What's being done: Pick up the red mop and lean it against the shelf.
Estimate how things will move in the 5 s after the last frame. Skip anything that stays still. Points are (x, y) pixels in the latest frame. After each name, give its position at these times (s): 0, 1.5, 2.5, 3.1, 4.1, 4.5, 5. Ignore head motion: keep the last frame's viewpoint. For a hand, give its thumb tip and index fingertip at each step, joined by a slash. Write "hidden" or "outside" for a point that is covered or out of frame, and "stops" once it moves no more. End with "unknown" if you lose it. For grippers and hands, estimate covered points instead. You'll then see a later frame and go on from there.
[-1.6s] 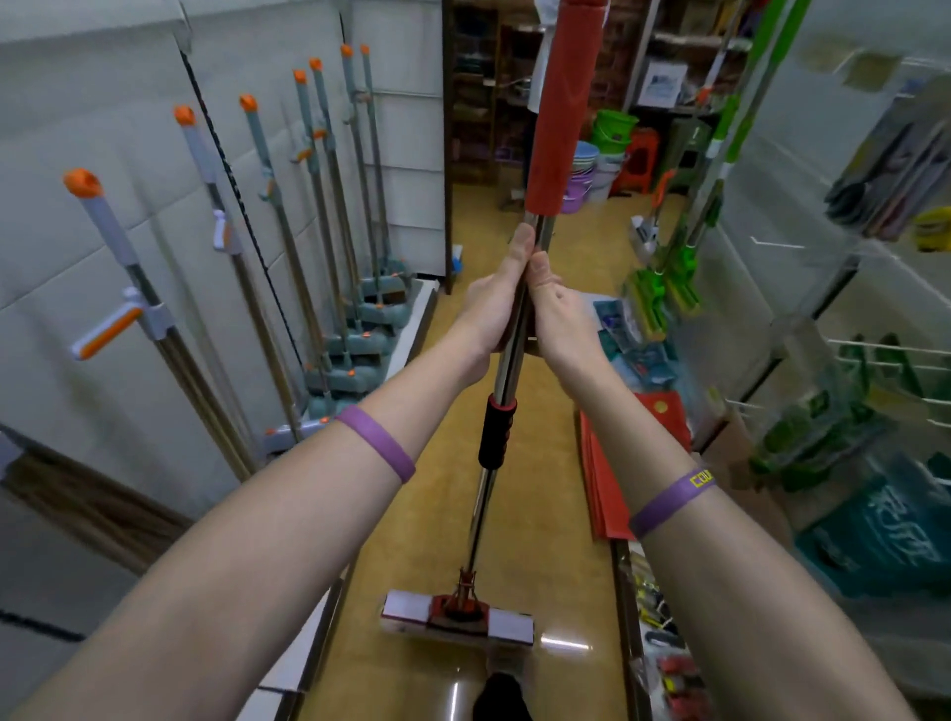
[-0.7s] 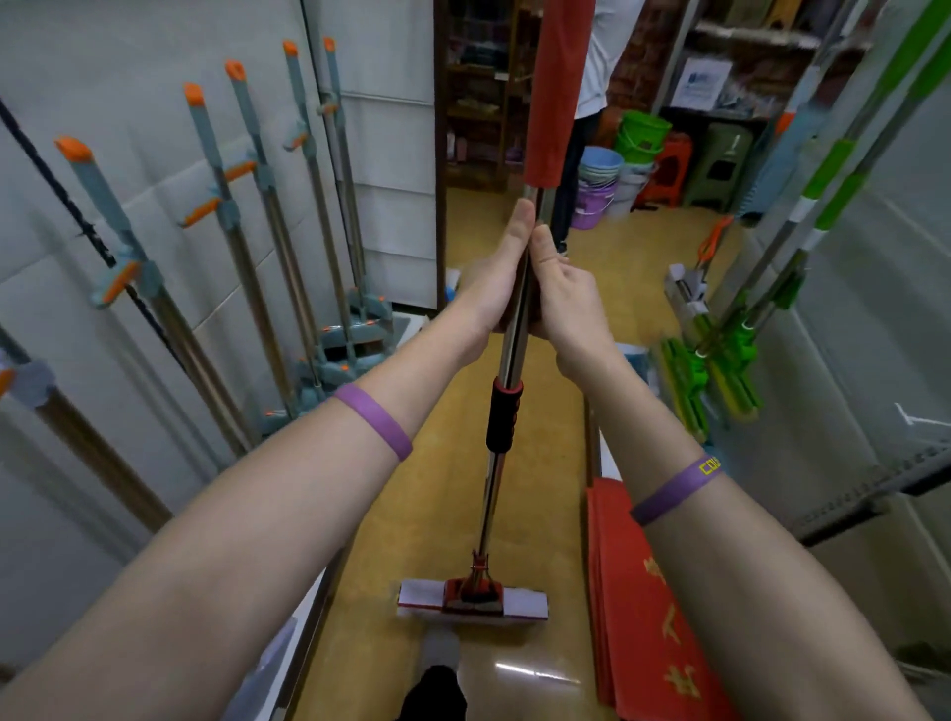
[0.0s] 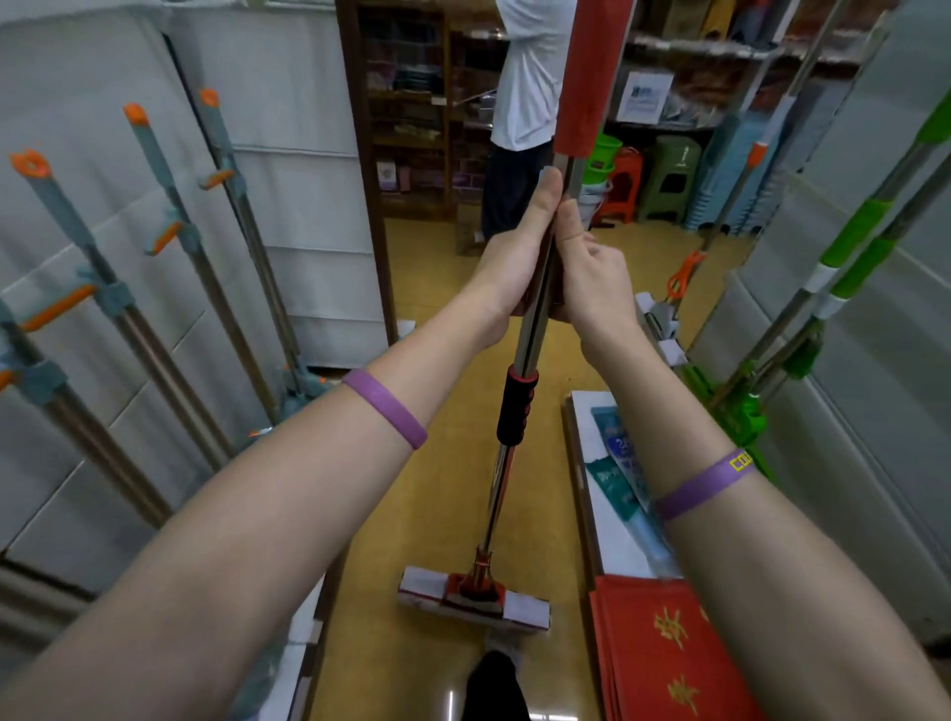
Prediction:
red sponge mop with black grip: (526, 357) (534, 129) (617, 98) (639, 64) (690, 12) (690, 4) (693, 5)
left hand: (558, 173)/(588, 246) (551, 37)/(563, 76) (660, 31)/(665, 73) (709, 7)/(707, 65) outside outside outside
right hand: (555, 190)/(515, 244) (552, 48)/(537, 90) (657, 41)/(638, 85) (712, 29)/(685, 71) outside/(756, 2) outside/(760, 12) outside/(763, 1)

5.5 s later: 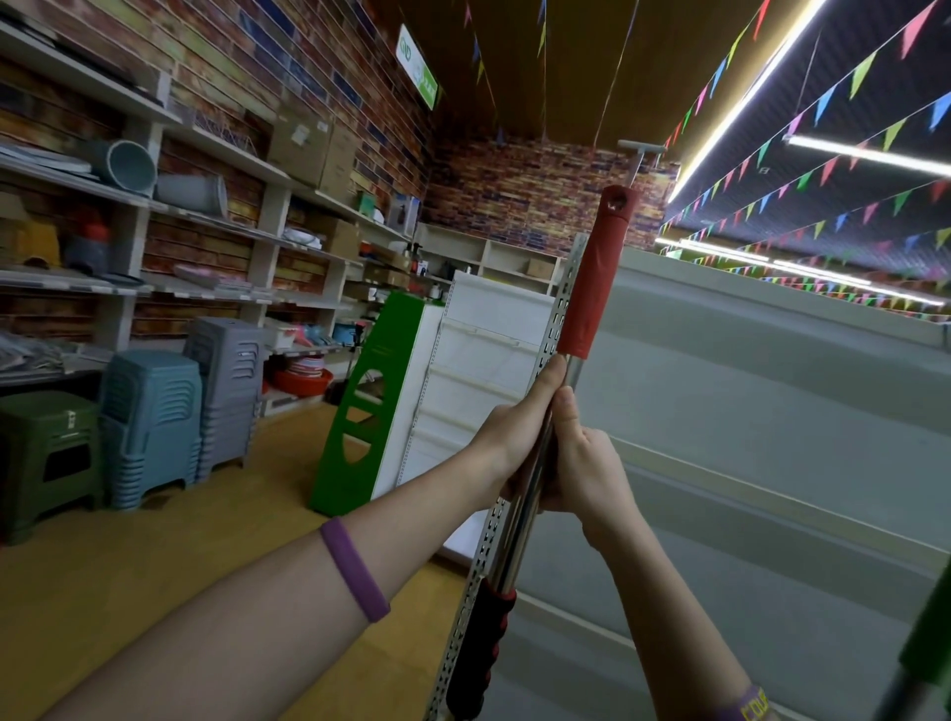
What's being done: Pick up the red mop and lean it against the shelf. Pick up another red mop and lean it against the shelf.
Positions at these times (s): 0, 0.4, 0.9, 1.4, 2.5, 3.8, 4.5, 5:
red sponge mop with black grip: (510, 557) (518, 529) (514, 503) (516, 508) outside hidden hidden hidden
left hand: (561, 360)/(570, 441) (576, 363)/(574, 427) (564, 366)/(560, 416) (543, 448)/(540, 464) outside unknown
right hand: (558, 386)/(515, 460) (568, 385)/(526, 441) (561, 384)/(529, 428) (543, 456)/(521, 485) outside unknown

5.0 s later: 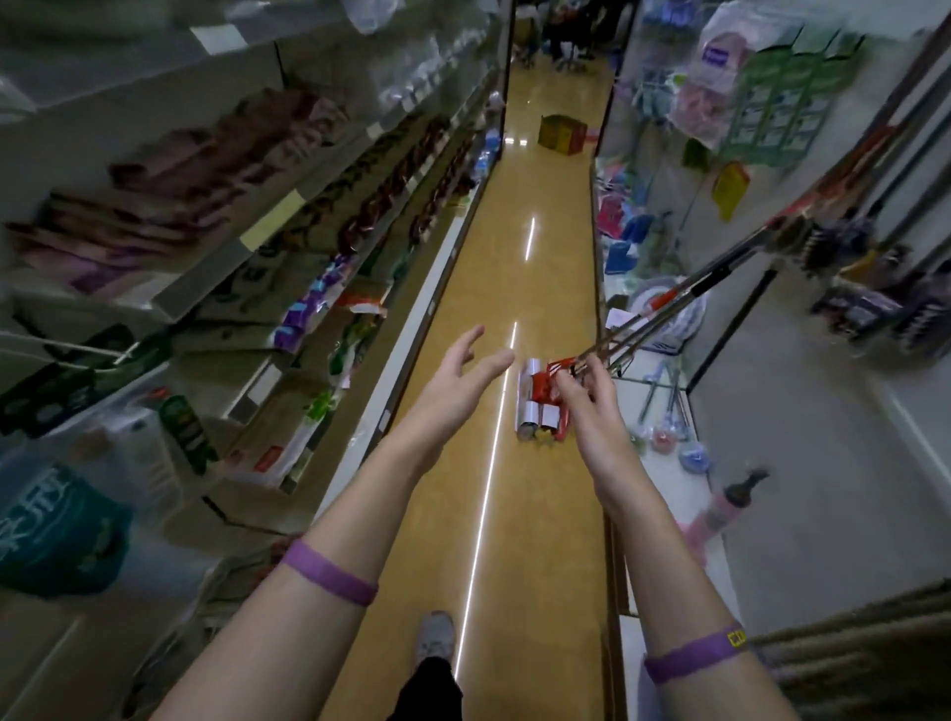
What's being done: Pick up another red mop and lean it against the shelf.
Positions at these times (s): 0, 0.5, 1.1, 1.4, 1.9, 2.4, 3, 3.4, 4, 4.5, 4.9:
red sponge mop with red collar: (684, 300) (684, 300) (684, 300) (684, 300) (684, 300) (684, 300) (701, 304) (686, 302) (661, 287) (653, 267) (648, 279)
left hand: (518, 344)/(483, 318) (528, 219)/(500, 187) (583, 160)/(563, 121) (614, 143)/(595, 113) (671, 160)/(675, 142) (703, 173)/(700, 196) (744, 225)/(747, 241) (739, 222)/(731, 239) (701, 194)/(694, 219) (703, 164)/(694, 189) (698, 153)/(674, 187)
right hand: (560, 368)/(588, 348) (534, 235)/(576, 210) (576, 165)/(610, 142) (606, 147)/(639, 139) (669, 165)/(704, 176) (708, 184)/(719, 211) (739, 231)/(742, 247) (735, 228)/(728, 244) (694, 211)/(684, 222) (697, 176)/(689, 195) (692, 176)/(687, 200)

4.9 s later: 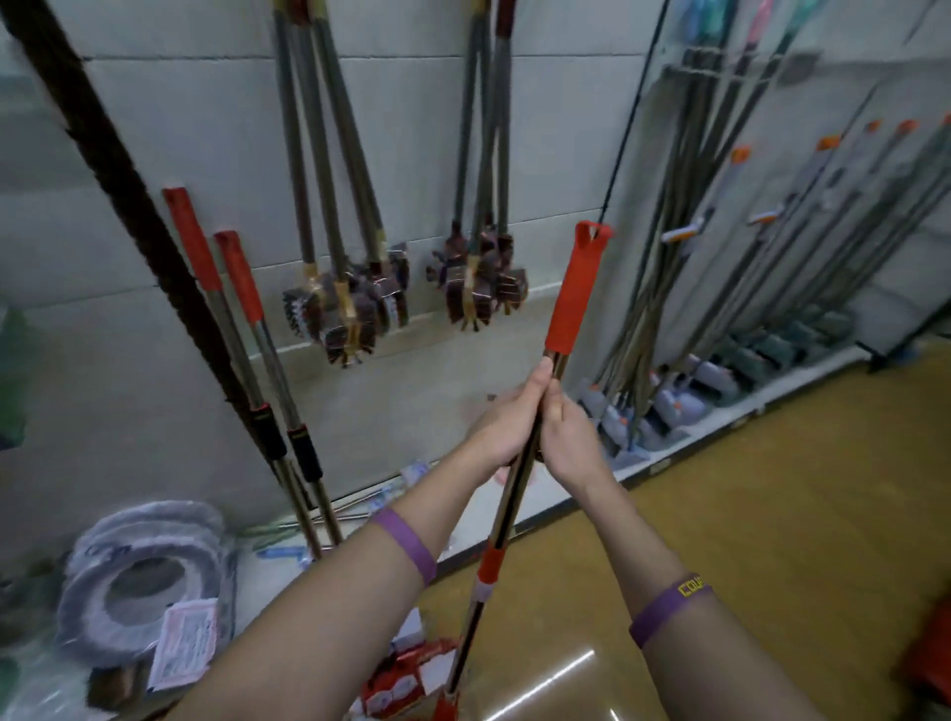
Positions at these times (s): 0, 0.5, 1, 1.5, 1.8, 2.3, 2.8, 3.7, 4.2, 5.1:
red sponge mop with red collar: (517, 479) (779, 493) outside outside outside outside outside outside outside outside
left hand: (551, 356)/(566, 404) (924, 372)/(881, 440) outside outside outside outside outside outside outside outside
right hand: (548, 376)/(520, 400) (903, 393)/(830, 411) outside outside outside outside outside outside outside outside

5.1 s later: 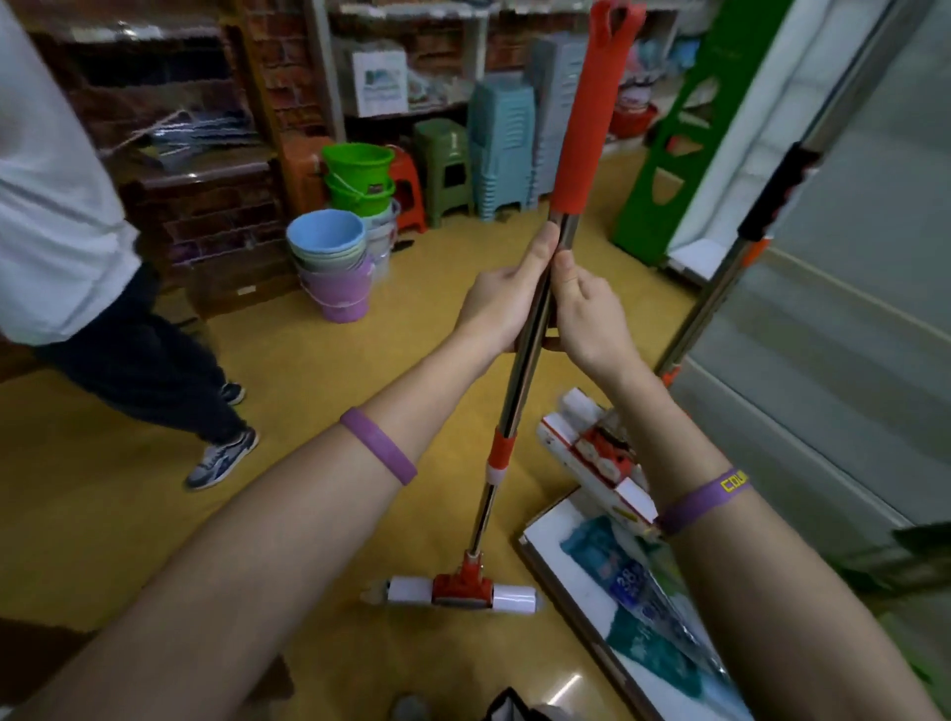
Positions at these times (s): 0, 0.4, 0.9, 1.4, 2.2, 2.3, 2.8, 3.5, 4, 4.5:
red sponge mop with red collar: (522, 375) (638, 353) (705, 320) (697, 220) (755, 91) (763, 81) (791, 68) (804, 52) (813, 70) (827, 70)
left hand: (558, 224)/(552, 298) (708, 216)/(691, 285) (784, 177)/(754, 253) (797, 29)/(777, 159) outside outside outside outside outside outside
right hand: (556, 243)/(530, 297) (702, 228)/(666, 286) (777, 188)/(734, 259) (791, 66)/(753, 154) outside outside outside outside outside outside

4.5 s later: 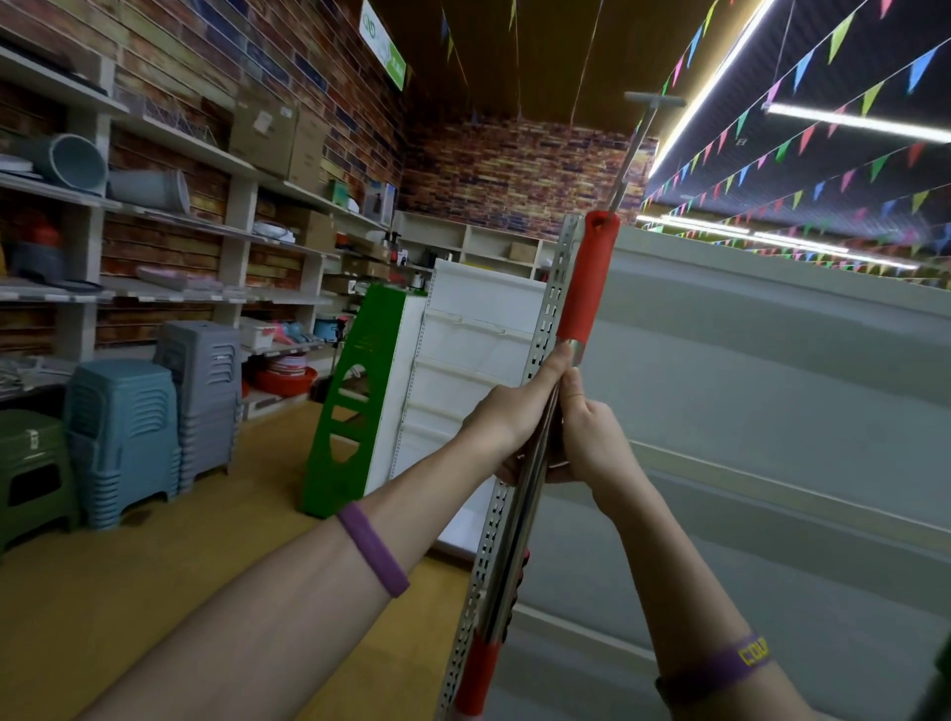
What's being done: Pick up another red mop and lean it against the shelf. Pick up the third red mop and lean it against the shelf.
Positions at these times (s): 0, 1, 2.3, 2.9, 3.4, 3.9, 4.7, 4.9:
left hand: (583, 340)/(560, 427) (774, 698)/(774, 710) unknown
right hand: (569, 363)/(526, 427) (766, 704)/(780, 697) unknown

